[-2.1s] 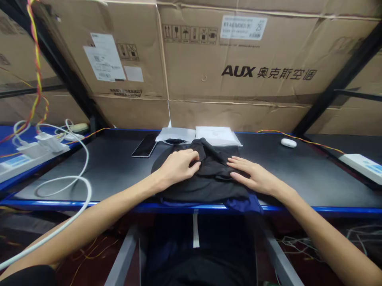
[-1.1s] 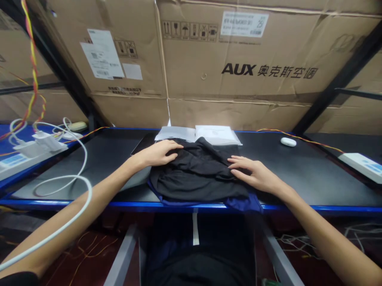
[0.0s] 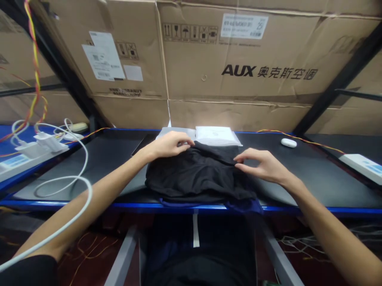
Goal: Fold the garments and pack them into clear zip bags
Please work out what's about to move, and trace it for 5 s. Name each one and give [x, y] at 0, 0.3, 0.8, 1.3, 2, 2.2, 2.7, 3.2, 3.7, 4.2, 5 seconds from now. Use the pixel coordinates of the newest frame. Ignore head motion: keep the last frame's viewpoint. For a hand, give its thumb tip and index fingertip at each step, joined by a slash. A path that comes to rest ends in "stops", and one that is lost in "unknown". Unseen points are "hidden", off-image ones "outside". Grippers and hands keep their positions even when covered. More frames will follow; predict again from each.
black garment: [197, 168] [199, 168] [203, 169] [203, 171] [203, 172] [200, 179] stops
clear zip bag: [179, 132] [179, 132] [179, 132] [179, 132] [179, 132] [179, 132] [180, 133] [189, 125] [202, 148] stops
left hand: [192, 146]/[194, 147] [195, 145]/[195, 145] [196, 147]/[196, 143] [198, 169]/[203, 154] [196, 173]/[201, 158] [190, 152]/[194, 148] [178, 141]/[187, 135] [180, 129]/[189, 122] [204, 160]/[213, 155] [172, 161]/[190, 150] [175, 161]/[179, 159]
right hand: [237, 165]/[235, 162] [240, 161]/[235, 161] [235, 148]/[236, 149] [217, 165]/[210, 153] [213, 175]/[206, 160] [212, 174]/[206, 159] [213, 174]/[206, 160] [218, 168]/[212, 156] [223, 167]/[211, 160] [225, 164]/[216, 164] [181, 164]/[183, 164]

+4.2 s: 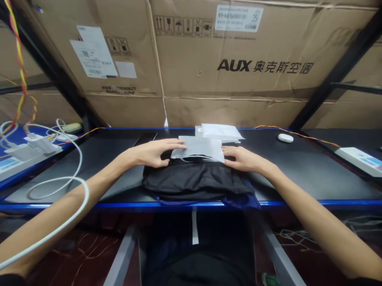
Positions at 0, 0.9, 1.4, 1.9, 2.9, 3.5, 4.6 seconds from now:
left hand: [169, 159]/[187, 148] [172, 159]/[176, 158] [168, 153]/[173, 154] [167, 147]/[170, 149] [199, 159]/[197, 154] [203, 159]/[203, 150] [185, 151]/[185, 149]
right hand: [222, 161]/[213, 161] [178, 162]/[180, 162] [200, 160]/[196, 160] unknown

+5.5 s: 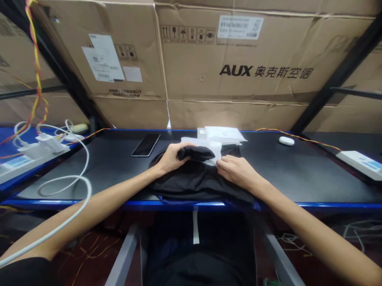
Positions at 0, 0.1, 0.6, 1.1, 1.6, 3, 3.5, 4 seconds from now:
clear zip bag: [203, 147] [206, 148] [201, 146] [199, 146] [210, 133] stops
black garment: [196, 153] [191, 150] [196, 173] [194, 177] [194, 177] [197, 164] [212, 163] [213, 161]
left hand: [193, 157]/[197, 149] [193, 152]/[194, 144] [185, 182]/[208, 172] [186, 185]/[205, 176] [186, 185]/[204, 175] [184, 166]/[202, 157] [204, 174]/[218, 157] [200, 159]/[213, 154]
right hand: [219, 166]/[221, 170] [219, 165]/[221, 169] [222, 161]/[218, 160] [218, 159]/[206, 157] [235, 133]/[221, 129] [230, 139]/[227, 133] [233, 160]/[226, 154] [234, 161]/[227, 155]

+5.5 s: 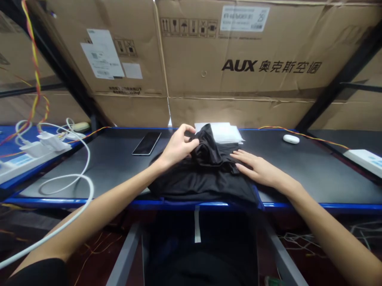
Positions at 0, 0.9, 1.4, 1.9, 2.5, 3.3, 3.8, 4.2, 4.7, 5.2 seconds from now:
black garment: [209, 149] [204, 155] [199, 157] [202, 157] [200, 170] [204, 164] [207, 165] [206, 167] stops
left hand: [199, 143]/[196, 135] [189, 142]/[187, 137] [163, 155]/[167, 142] [178, 152]/[178, 151] [163, 185]/[164, 184] [192, 142]/[194, 142] [198, 140]/[197, 139] [201, 165]/[205, 149] unknown
right hand: [237, 166]/[229, 156] [237, 167]/[229, 156] [237, 167]/[229, 156] [238, 164]/[232, 161] [240, 185]/[234, 186] [242, 149]/[239, 151] [240, 144]/[243, 147] [215, 161]/[210, 150] [212, 170]/[206, 153] [214, 170]/[208, 152]

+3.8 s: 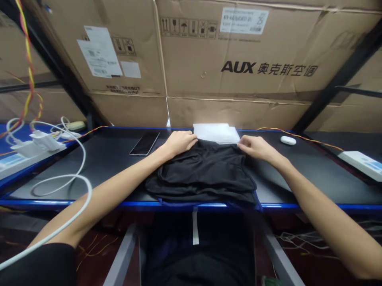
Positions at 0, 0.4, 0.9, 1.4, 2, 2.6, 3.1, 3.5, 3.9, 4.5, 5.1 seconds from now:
left hand: [197, 140]/[195, 140] [200, 165]/[204, 149] unknown
right hand: [239, 145]/[241, 148] [214, 162]/[209, 151] [211, 171]/[205, 153] stops

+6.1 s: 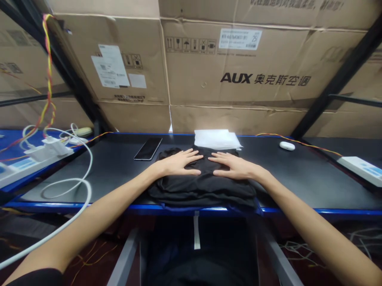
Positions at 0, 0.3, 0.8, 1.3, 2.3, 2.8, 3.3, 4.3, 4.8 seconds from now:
right hand: [213, 175]/[208, 159] [214, 175]/[208, 159] [214, 175]/[208, 159] [214, 175]/[208, 159] [221, 156]/[217, 154] [233, 152]/[231, 152] [237, 168]/[232, 168] [242, 186]/[238, 188] [235, 171]/[238, 170]

